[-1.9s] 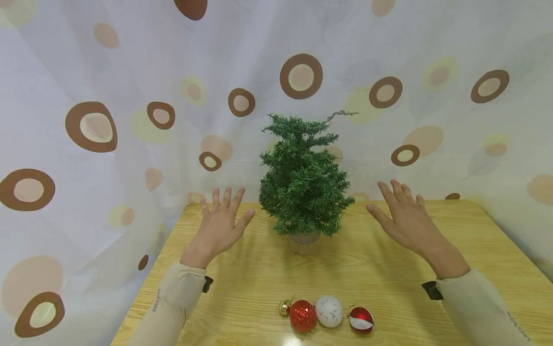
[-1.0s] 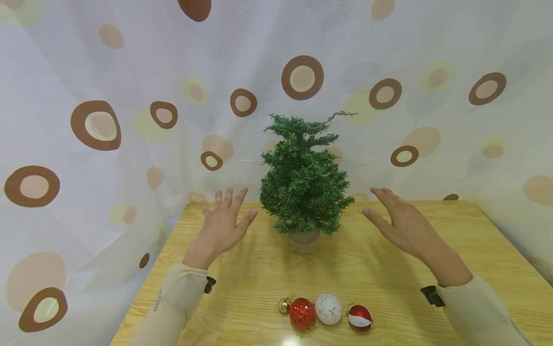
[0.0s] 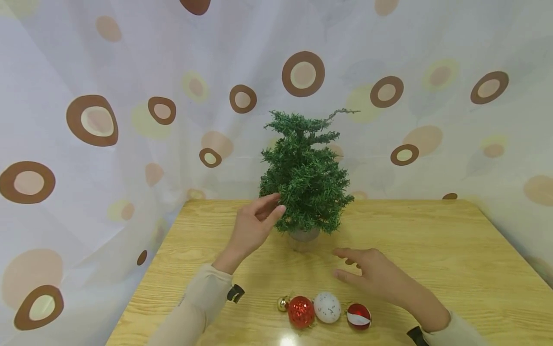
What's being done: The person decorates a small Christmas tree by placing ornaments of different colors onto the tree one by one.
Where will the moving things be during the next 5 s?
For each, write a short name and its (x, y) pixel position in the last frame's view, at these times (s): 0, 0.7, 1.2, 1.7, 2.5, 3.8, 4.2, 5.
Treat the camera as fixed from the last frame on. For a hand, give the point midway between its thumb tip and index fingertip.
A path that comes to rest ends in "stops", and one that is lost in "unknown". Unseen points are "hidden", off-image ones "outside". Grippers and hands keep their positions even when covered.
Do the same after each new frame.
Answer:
white speckled ball ornament: (327, 308) (327, 308) (327, 307) (327, 308) (326, 281) (331, 246) (328, 240) (327, 240)
left hand: (289, 201) (290, 204) (289, 204) (290, 204) (291, 205) (288, 205) (301, 219) (313, 229)
right hand: (335, 258) (324, 289) (326, 299) (328, 304) (328, 277) (334, 245) (332, 239) (330, 239)

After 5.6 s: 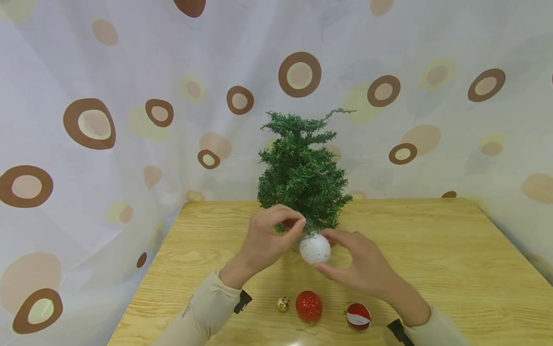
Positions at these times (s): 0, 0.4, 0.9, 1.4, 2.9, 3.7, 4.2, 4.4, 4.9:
left hand: (310, 222) (312, 223) (312, 226) (309, 225) (309, 224) (309, 224) (294, 210) (295, 208) (300, 211)
right hand: (322, 248) (317, 235) (313, 230) stops

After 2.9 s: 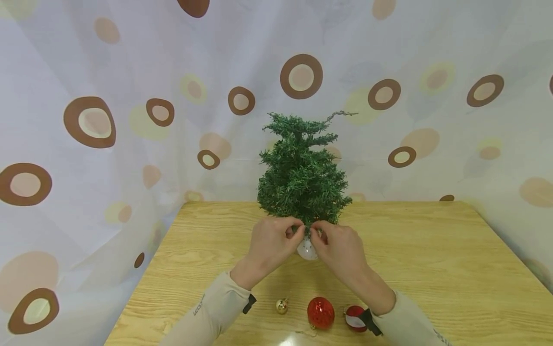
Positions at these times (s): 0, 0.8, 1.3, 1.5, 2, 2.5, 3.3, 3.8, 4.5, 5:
left hand: (309, 225) (309, 226) (294, 211) (295, 209) (300, 212) stops
right hand: (316, 228) (315, 230) (315, 229) (315, 229) (315, 230) (317, 231) (316, 259) (312, 281) (312, 298) (313, 303)

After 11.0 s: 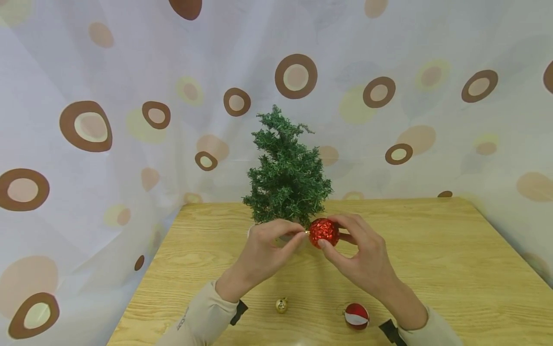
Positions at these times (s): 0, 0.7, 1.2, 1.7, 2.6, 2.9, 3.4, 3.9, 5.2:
red glitter ball ornament: (323, 234) (323, 235) (321, 239) (313, 247) (310, 255) (314, 255) (317, 246) (323, 240) (329, 232)
left hand: (311, 233) (315, 232) (309, 227) (313, 226) (319, 230) (319, 232) (319, 226) (323, 211) (323, 212)
right hand: (328, 229) (328, 231) (325, 233) (317, 243) (316, 234) (321, 233) (327, 223) (333, 211) (328, 213)

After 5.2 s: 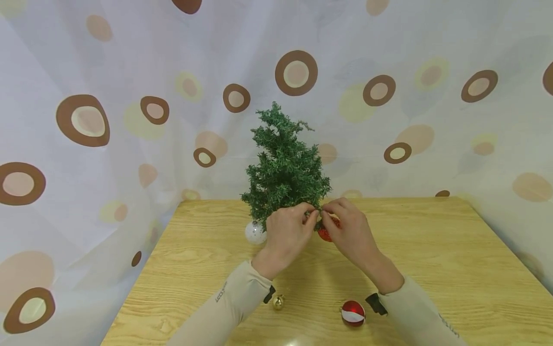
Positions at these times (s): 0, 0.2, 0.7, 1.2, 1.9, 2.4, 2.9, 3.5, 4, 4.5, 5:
left hand: (322, 210) (322, 210) (310, 199) (286, 186) stops
right hand: (326, 211) (326, 212) (326, 212) (325, 213) (328, 214) (334, 219) (341, 235) (342, 260) (346, 285) (347, 296) (350, 301)

